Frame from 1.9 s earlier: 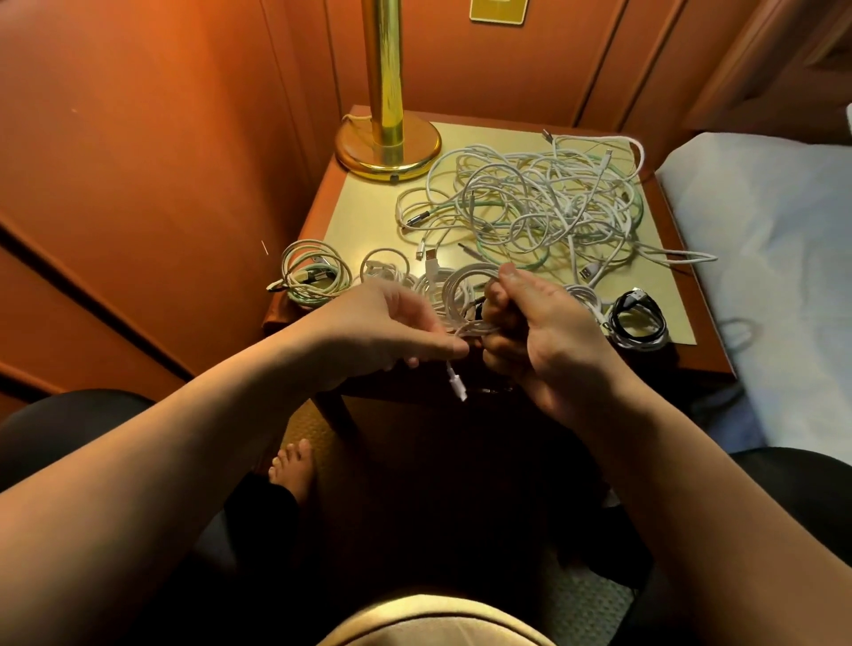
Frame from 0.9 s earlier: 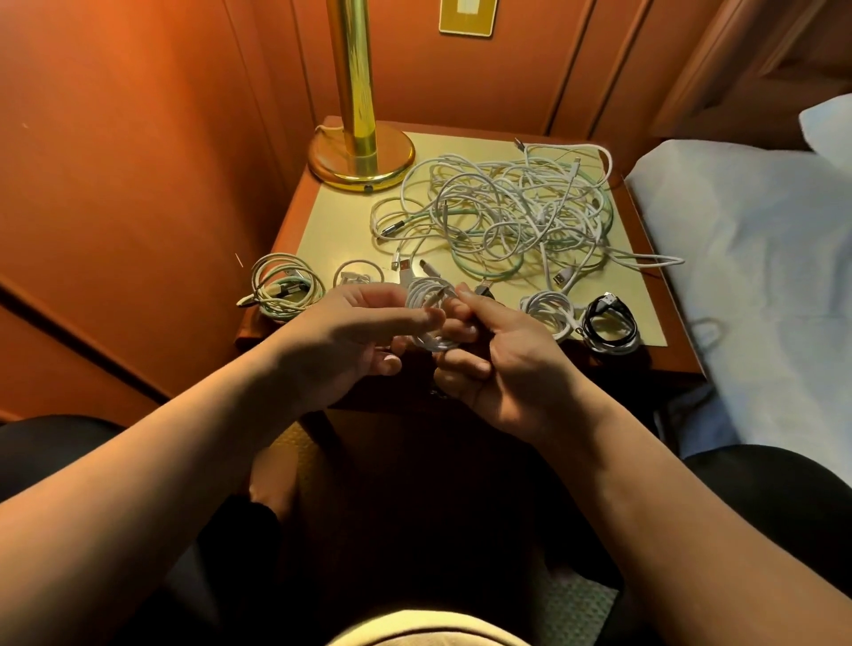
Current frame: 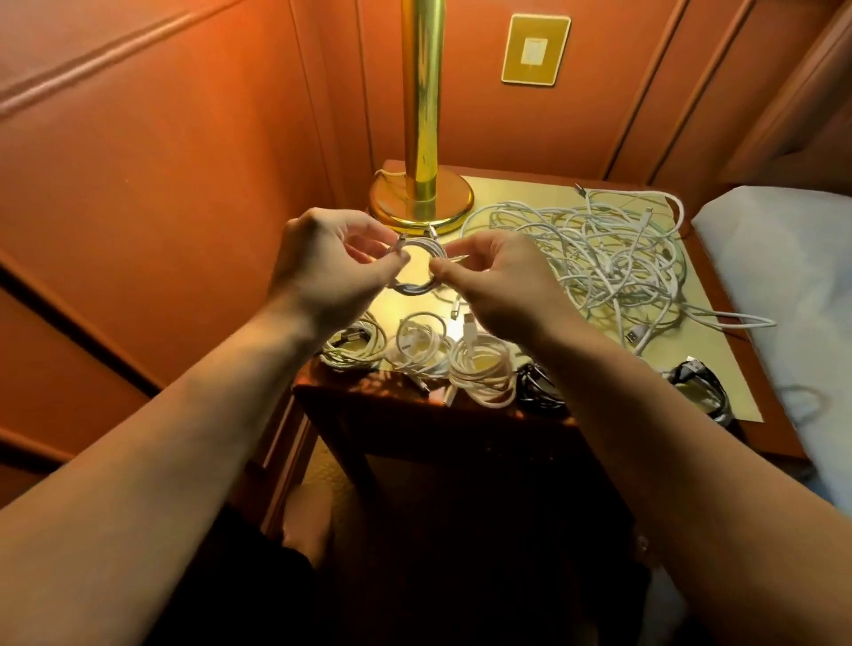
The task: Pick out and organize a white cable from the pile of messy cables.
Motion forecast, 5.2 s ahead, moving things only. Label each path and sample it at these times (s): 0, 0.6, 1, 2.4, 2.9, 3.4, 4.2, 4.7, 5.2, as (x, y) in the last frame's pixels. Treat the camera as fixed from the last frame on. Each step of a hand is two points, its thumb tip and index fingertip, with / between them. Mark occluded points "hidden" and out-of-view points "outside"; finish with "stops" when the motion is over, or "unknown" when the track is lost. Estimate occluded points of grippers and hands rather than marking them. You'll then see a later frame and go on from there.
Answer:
small coiled white cable: (417, 265) (376, 295) (374, 296) (415, 214) (422, 213) (414, 233) (423, 235) (408, 228) (380, 279)
left hand: (409, 249)/(398, 243) (373, 297)/(359, 287) (372, 298)/(358, 289) (408, 214)/(402, 210) (416, 207)/(421, 206) (412, 227)/(385, 241) (409, 214)/(384, 245) (394, 227)/(387, 225) (374, 275)/(368, 274)
right hand: (432, 259)/(440, 255) (379, 298)/(396, 287) (405, 257)/(424, 268) (420, 196)/(407, 219) (434, 189)/(433, 213) (420, 190)/(415, 232) (439, 200)/(450, 232) (424, 209)/(403, 229) (393, 262)/(401, 285)

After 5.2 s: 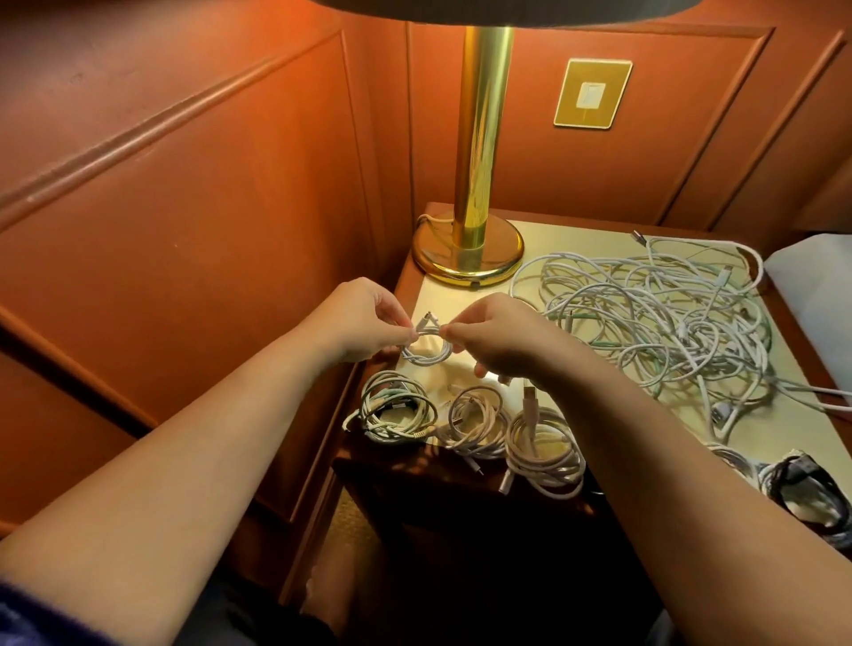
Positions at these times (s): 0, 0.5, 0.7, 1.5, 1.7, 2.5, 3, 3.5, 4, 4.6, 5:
white charging cable: hidden hidden hidden (513, 312) (522, 305) (548, 184) (595, 233) (605, 195) (550, 141) (602, 190) (498, 147)
left hand: (420, 335)/(413, 334) (416, 322)/(411, 321) (432, 309)/(425, 312) (519, 314)/(505, 319) (527, 296)/(496, 316) (456, 194)/(456, 202) (567, 258)/(568, 277) (592, 205)/(591, 245) (564, 160)/(571, 196) (616, 219)/(611, 223) (557, 149)/(541, 153)
right hand: (442, 325)/(450, 348) (509, 321)/(497, 321) (524, 346)/(506, 341) (512, 313)/(511, 314) (515, 312)/(513, 315) (583, 273)/(581, 276) (570, 276)/(567, 283) (588, 276)/(587, 278) (581, 274)/(607, 234) (574, 261)/(569, 278) (590, 260)/(577, 259)

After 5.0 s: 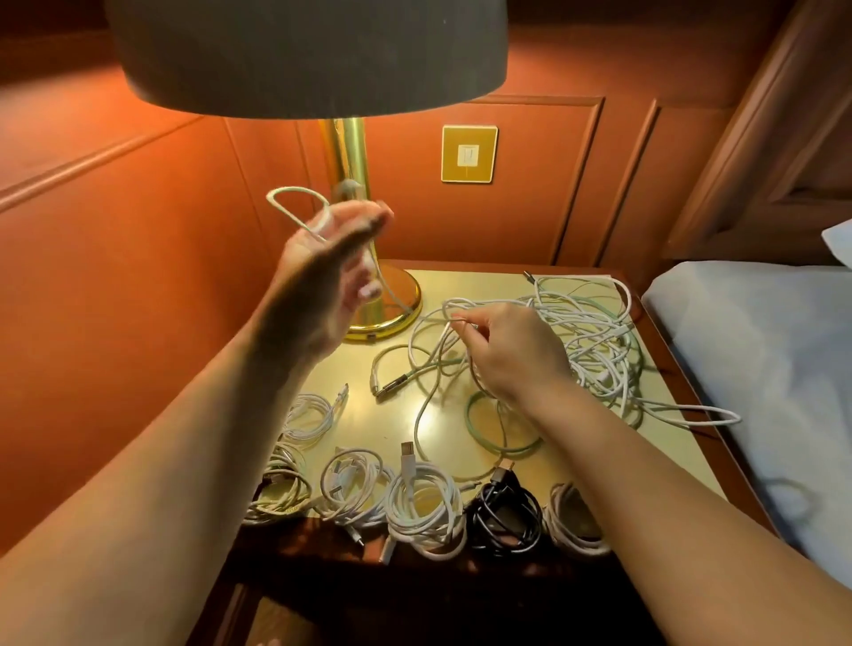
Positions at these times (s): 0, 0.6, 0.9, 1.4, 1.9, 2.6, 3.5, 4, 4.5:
white charging cable: (333, 217) (417, 254) (357, 207) (454, 301) (393, 237) (452, 281) (450, 252) (460, 444) outside
left hand: (387, 217)/(379, 219) (436, 278)/(440, 298) (374, 225)/(372, 235) (483, 325)/(471, 326) (409, 235)/(412, 261) (477, 297)/(477, 299) (469, 275)/(465, 280) unknown
right hand: (456, 309)/(451, 308) (464, 304)/(465, 306) (492, 299)/(490, 296) (485, 317)/(475, 293) (499, 301)/(500, 310) (479, 315)/(487, 315) (534, 250)/(500, 261) unknown

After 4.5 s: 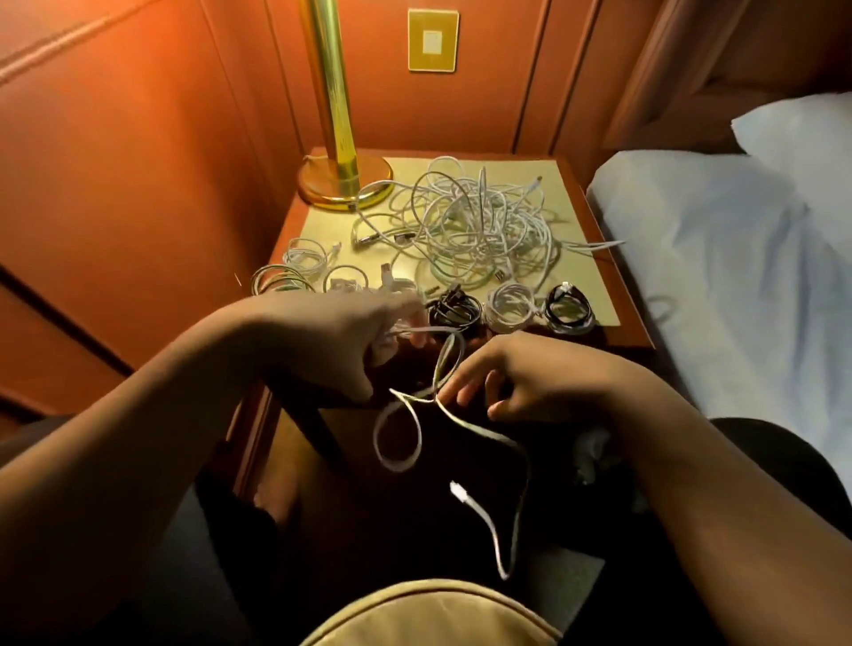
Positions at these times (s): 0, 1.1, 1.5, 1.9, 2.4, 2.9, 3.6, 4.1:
white charging cable: (433, 397) (402, 341) (416, 315) (453, 325) (415, 330) (445, 327) (430, 321) (395, 306)
left hand: (363, 393)/(422, 338) (386, 256)/(438, 267) (418, 290)/(421, 332) (436, 293)/(433, 345) (405, 282)/(429, 300) (433, 291)/(423, 342) (417, 277)/(430, 344) (376, 250)/(426, 270)
right hand: (491, 413)/(438, 406) (394, 330)/(404, 361) (420, 309)/(423, 324) (445, 285)/(433, 298) (410, 341)/(420, 379) (450, 279)/(441, 293) (452, 277)/(442, 296) (405, 327)/(402, 368)

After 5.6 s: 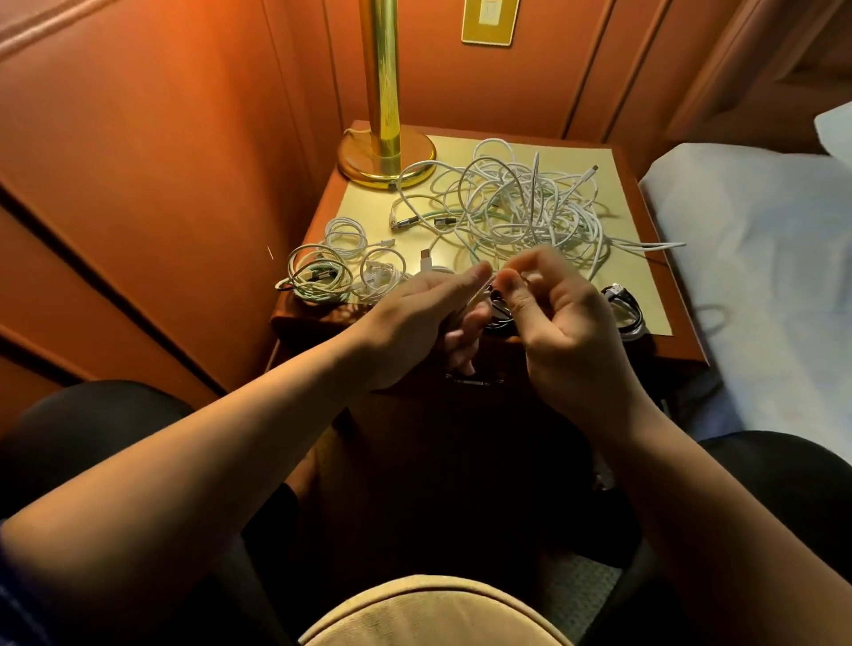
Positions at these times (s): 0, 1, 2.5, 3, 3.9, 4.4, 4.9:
white charging cable: (477, 300) (454, 300) (458, 320) (450, 312) (440, 332) (437, 334) (473, 291)
left hand: (489, 270)/(470, 331) (446, 257)/(427, 289) (455, 282)/(438, 313) (450, 272)/(438, 312) (456, 282)/(459, 330) (460, 272)/(458, 303) (467, 338)/(447, 291)
right hand: (505, 276)/(498, 283) (499, 299)/(486, 300) (464, 324)/(454, 346) (435, 401)/(449, 386) (452, 296)/(448, 315) (442, 296)/(435, 336) (504, 261)/(503, 293)

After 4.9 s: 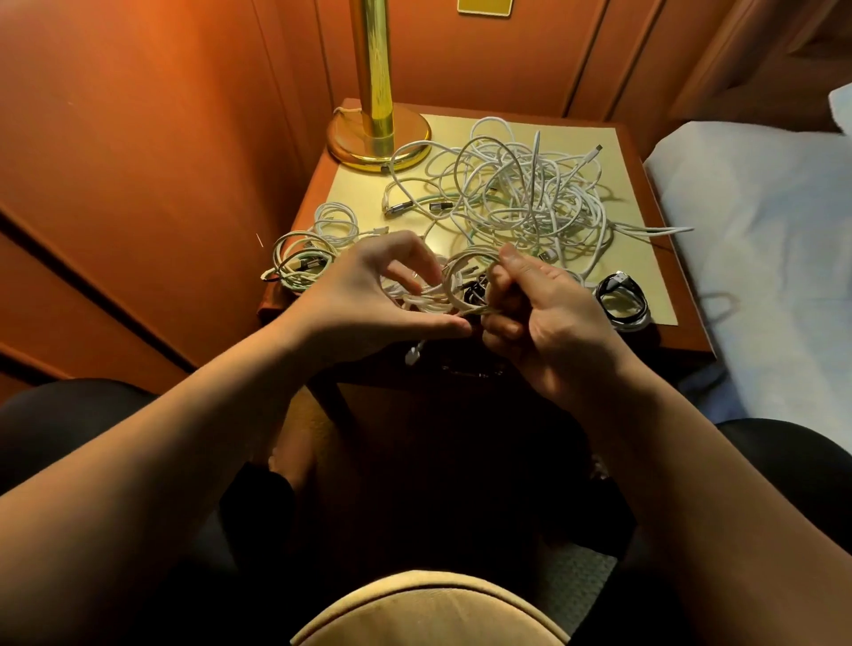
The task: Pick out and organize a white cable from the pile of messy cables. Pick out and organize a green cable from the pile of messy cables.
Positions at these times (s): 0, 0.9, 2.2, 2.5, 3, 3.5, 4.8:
white charging cable: (470, 281) (478, 289) (338, 182) (338, 180) (350, 177) (338, 211) (341, 210)
left hand: (463, 333)/(442, 281) (467, 314)/(450, 312) (339, 180)/(321, 171) (344, 194)/(334, 171) (337, 198)/(326, 200) (334, 205)/(333, 213) (349, 178)/(342, 173)
right hand: (503, 248)/(502, 284) (501, 254)/(507, 283) (348, 169)/(359, 180) (364, 183)/(365, 188) (373, 173)/(372, 175) (359, 210)/(357, 210) (397, 140)/(398, 141)

